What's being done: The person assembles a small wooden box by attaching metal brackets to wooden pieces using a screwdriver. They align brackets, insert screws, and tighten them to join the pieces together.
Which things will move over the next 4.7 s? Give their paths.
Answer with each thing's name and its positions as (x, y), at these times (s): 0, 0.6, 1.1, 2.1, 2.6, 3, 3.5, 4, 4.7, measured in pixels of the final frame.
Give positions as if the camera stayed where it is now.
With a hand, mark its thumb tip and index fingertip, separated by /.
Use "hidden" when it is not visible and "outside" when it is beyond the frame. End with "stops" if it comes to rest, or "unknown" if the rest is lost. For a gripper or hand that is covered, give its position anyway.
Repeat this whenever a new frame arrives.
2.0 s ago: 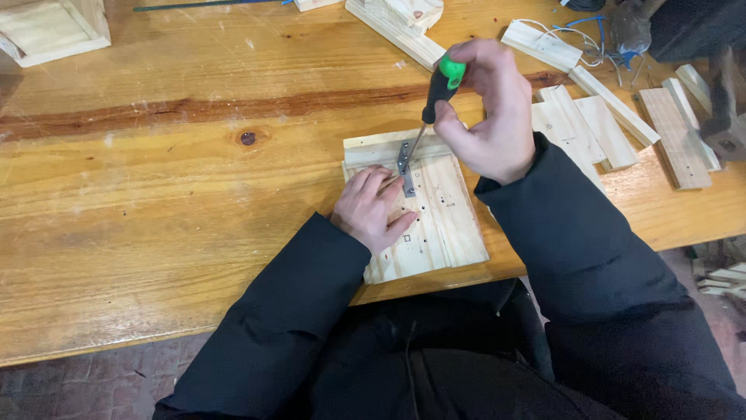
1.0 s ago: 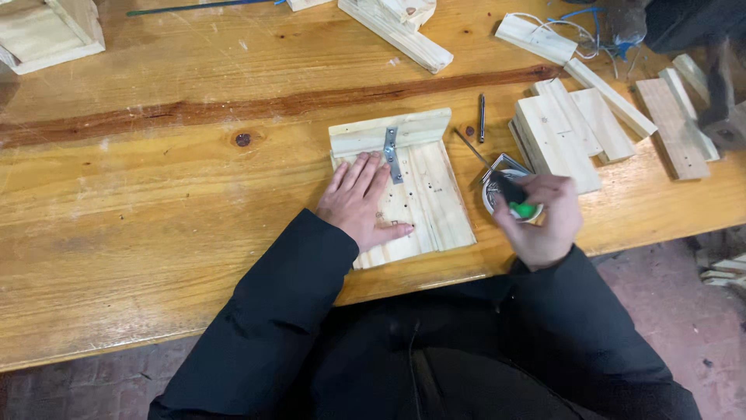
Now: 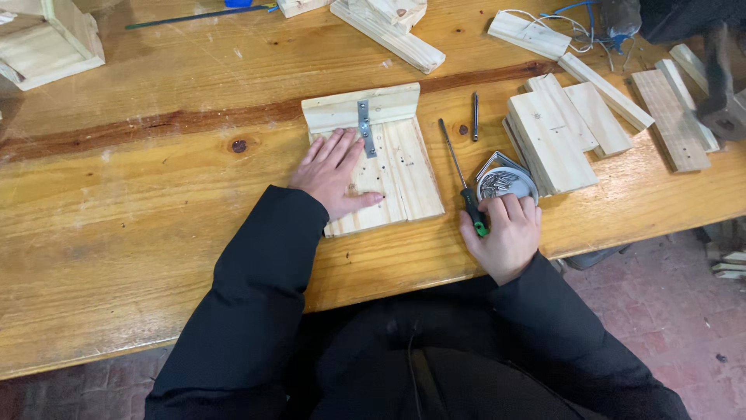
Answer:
wooden base with attached side and bracket: (372, 159) (375, 146) (361, 142) stops
short wooden plank with pilot holes: (551, 141) (551, 141) (551, 141) (463, 193) (394, 245) stops
metal L-bracket: hidden hidden hidden hidden hidden hidden (495, 159) (486, 164) (436, 206)
left hand: (383, 200)/(362, 143) (381, 186)/(360, 133) (471, 176)/(474, 152) (425, 180)/(408, 152) (358, 250)/(331, 241) (359, 240)/(329, 239) (399, 181)/(393, 175) (383, 177)/(379, 179) (375, 201)/(368, 200)
right hand: (467, 215)/(482, 214) (476, 207)/(492, 212) (558, 187)/(608, 161) (498, 239)/(526, 187) (447, 264)/(439, 218) (453, 255)/(444, 222) (519, 165)/(513, 157) (502, 159)/(500, 149) (440, 204)/(431, 197)

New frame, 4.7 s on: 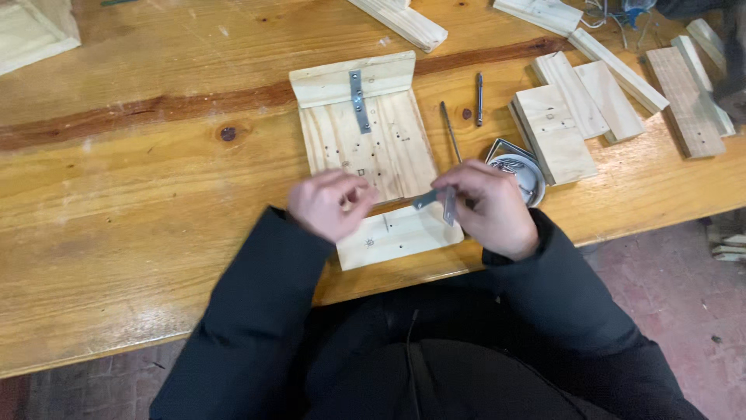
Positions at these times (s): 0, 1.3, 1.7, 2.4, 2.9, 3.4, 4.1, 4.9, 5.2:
short wooden plank with pilot holes: (399, 236) (420, 144) (405, 162) (400, 165) (401, 168) (401, 169) (401, 173) (389, 165) (387, 168)
metal L-bracket: (439, 197) (446, 161) (425, 174) (419, 175) (417, 175) (416, 177) (418, 181) (410, 170) (407, 172)
left hand: (375, 193)/(368, 192) (433, 201)/(402, 149) (405, 179)/(398, 157) (409, 178)/(395, 150) (404, 175)/(395, 154) (403, 175)/(393, 157) (402, 178)/(394, 159) (392, 169)/(381, 151) (388, 171)/(379, 155)
right hand: (443, 195)/(434, 188) (450, 153)/(457, 149) (422, 179)/(431, 160) (421, 179)/(427, 165) (421, 178)/(429, 164) (420, 183)/(430, 172) (422, 187)/(431, 175) (517, 169)/(509, 162) (490, 178)/(485, 170)

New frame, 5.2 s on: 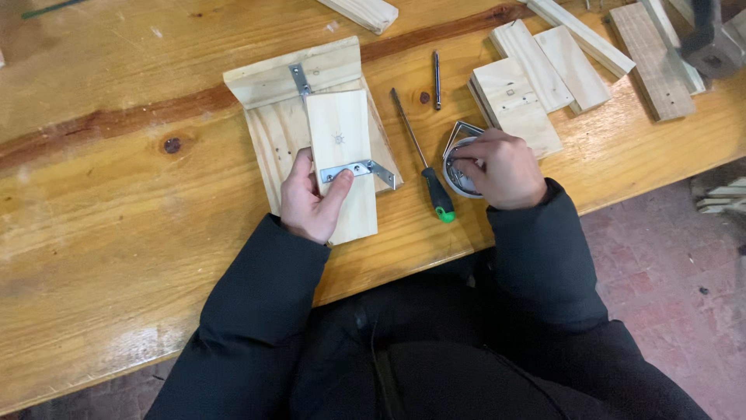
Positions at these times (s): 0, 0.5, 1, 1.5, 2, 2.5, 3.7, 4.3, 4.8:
short wooden plank with pilot holes: (344, 165) (345, 163) (346, 164) (352, 163) (362, 168) (364, 170) (369, 175) stops
metal L-bracket: (365, 167) (367, 167) (368, 168) (373, 167) (380, 176) (379, 179) stops
small metal screw: hidden hidden hidden (449, 135) (387, 190) (373, 181) (378, 186) stops
left hand: (345, 168)/(334, 152) (347, 165)/(337, 150) (348, 166)/(337, 151) (353, 165)/(342, 152) (364, 174)/(354, 157) (366, 178)/(356, 162) (371, 183)/(363, 168) stops
right hand: (458, 162)/(453, 154) (455, 163)/(452, 159) (455, 161)/(457, 158) (463, 141)/(447, 136) (387, 193)/(387, 197) (384, 182)/(382, 171) (372, 187)/(387, 181) (371, 192)/(386, 183) (368, 197)/(383, 186)

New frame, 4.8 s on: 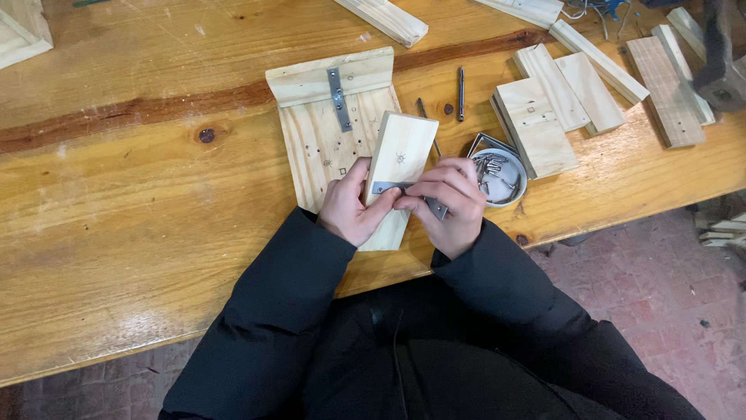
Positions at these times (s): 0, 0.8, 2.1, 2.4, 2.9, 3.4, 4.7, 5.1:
green and black screwdriver: (439, 150) (439, 150) (481, 179) (457, 222) (448, 226) (450, 226) (453, 220) (455, 216)
short wooden plank with pilot holes: (395, 178) (392, 176) (327, 176) (329, 178) stops
metal L-bracket: (404, 188) (400, 186) (346, 185) (348, 187) (347, 187) (349, 189) stops
small metal screw: (402, 190) (398, 185) (341, 183) (342, 185) stops
left hand: (393, 188)/(389, 173) (391, 184)/(384, 168) (328, 184)/(311, 172) (329, 186)/(313, 172) (329, 187)/(313, 170) (331, 186)/(322, 170) (332, 187)/(327, 188) (334, 188)/(326, 192)
right hand: (392, 199)/(407, 190) (405, 189)/(404, 188) (490, 195)/(487, 172) (478, 230)/(463, 223) (466, 232)/(453, 223) (470, 234)/(457, 222) (458, 223)/(459, 209) (462, 217)/(470, 211)

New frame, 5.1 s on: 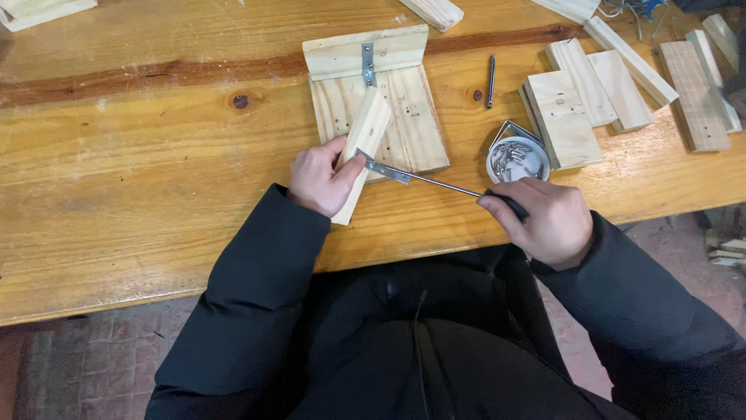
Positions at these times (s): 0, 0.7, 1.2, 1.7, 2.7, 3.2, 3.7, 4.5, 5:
green and black screwdriver: (480, 195) (482, 193) (485, 194) (500, 191) (493, 190) (494, 190) (474, 190) (468, 198) (518, 161)
right hand: (487, 197)/(495, 192) (483, 200)/(494, 196) (479, 203)/(491, 193) (480, 201)/(489, 183) (471, 202)/(482, 180) (475, 194)/(482, 183) (468, 204)/(463, 191) (465, 207)/(453, 195) (521, 177)/(508, 163)

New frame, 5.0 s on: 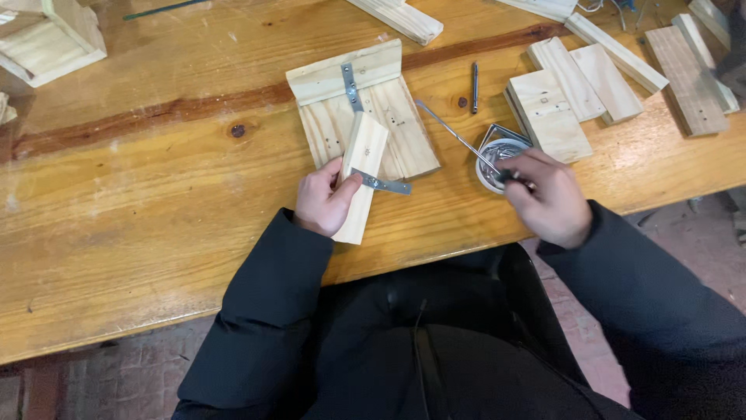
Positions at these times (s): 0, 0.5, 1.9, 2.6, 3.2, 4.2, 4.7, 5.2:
green and black screwdriver: (492, 168) (457, 166) (450, 165) (450, 165) (450, 165) (450, 165) (450, 165) (456, 170)
short wooden plank with pilot holes: (360, 177) (378, 188) (383, 197) (384, 198) (380, 206) (379, 207) (382, 198) (344, 175)
metal L-bracket: (378, 183) (394, 192) (398, 200) (400, 202) (379, 190) (377, 191) (398, 202) (360, 183)
small metal screw: (373, 182) (389, 189) (393, 197) (395, 199) hidden hidden (395, 199) (356, 181)
small metal screw: hidden hidden hidden (454, 169) (376, 189) (374, 189) (378, 190) (348, 174)
left hand: (358, 179)/(353, 180) (375, 185)/(377, 181) (373, 190)/(378, 173) (376, 190)/(378, 173) (379, 192)/(381, 175) (380, 191)/(384, 174) (369, 192)/(372, 173) (339, 175)/(331, 156)
right hand: (508, 180)/(494, 167) (456, 175)/(461, 165) (494, 173)/(492, 171) (456, 164)/(452, 164) (385, 196)/(382, 197) (383, 192)/(385, 194) (401, 176)/(409, 167) (458, 193)/(464, 173)

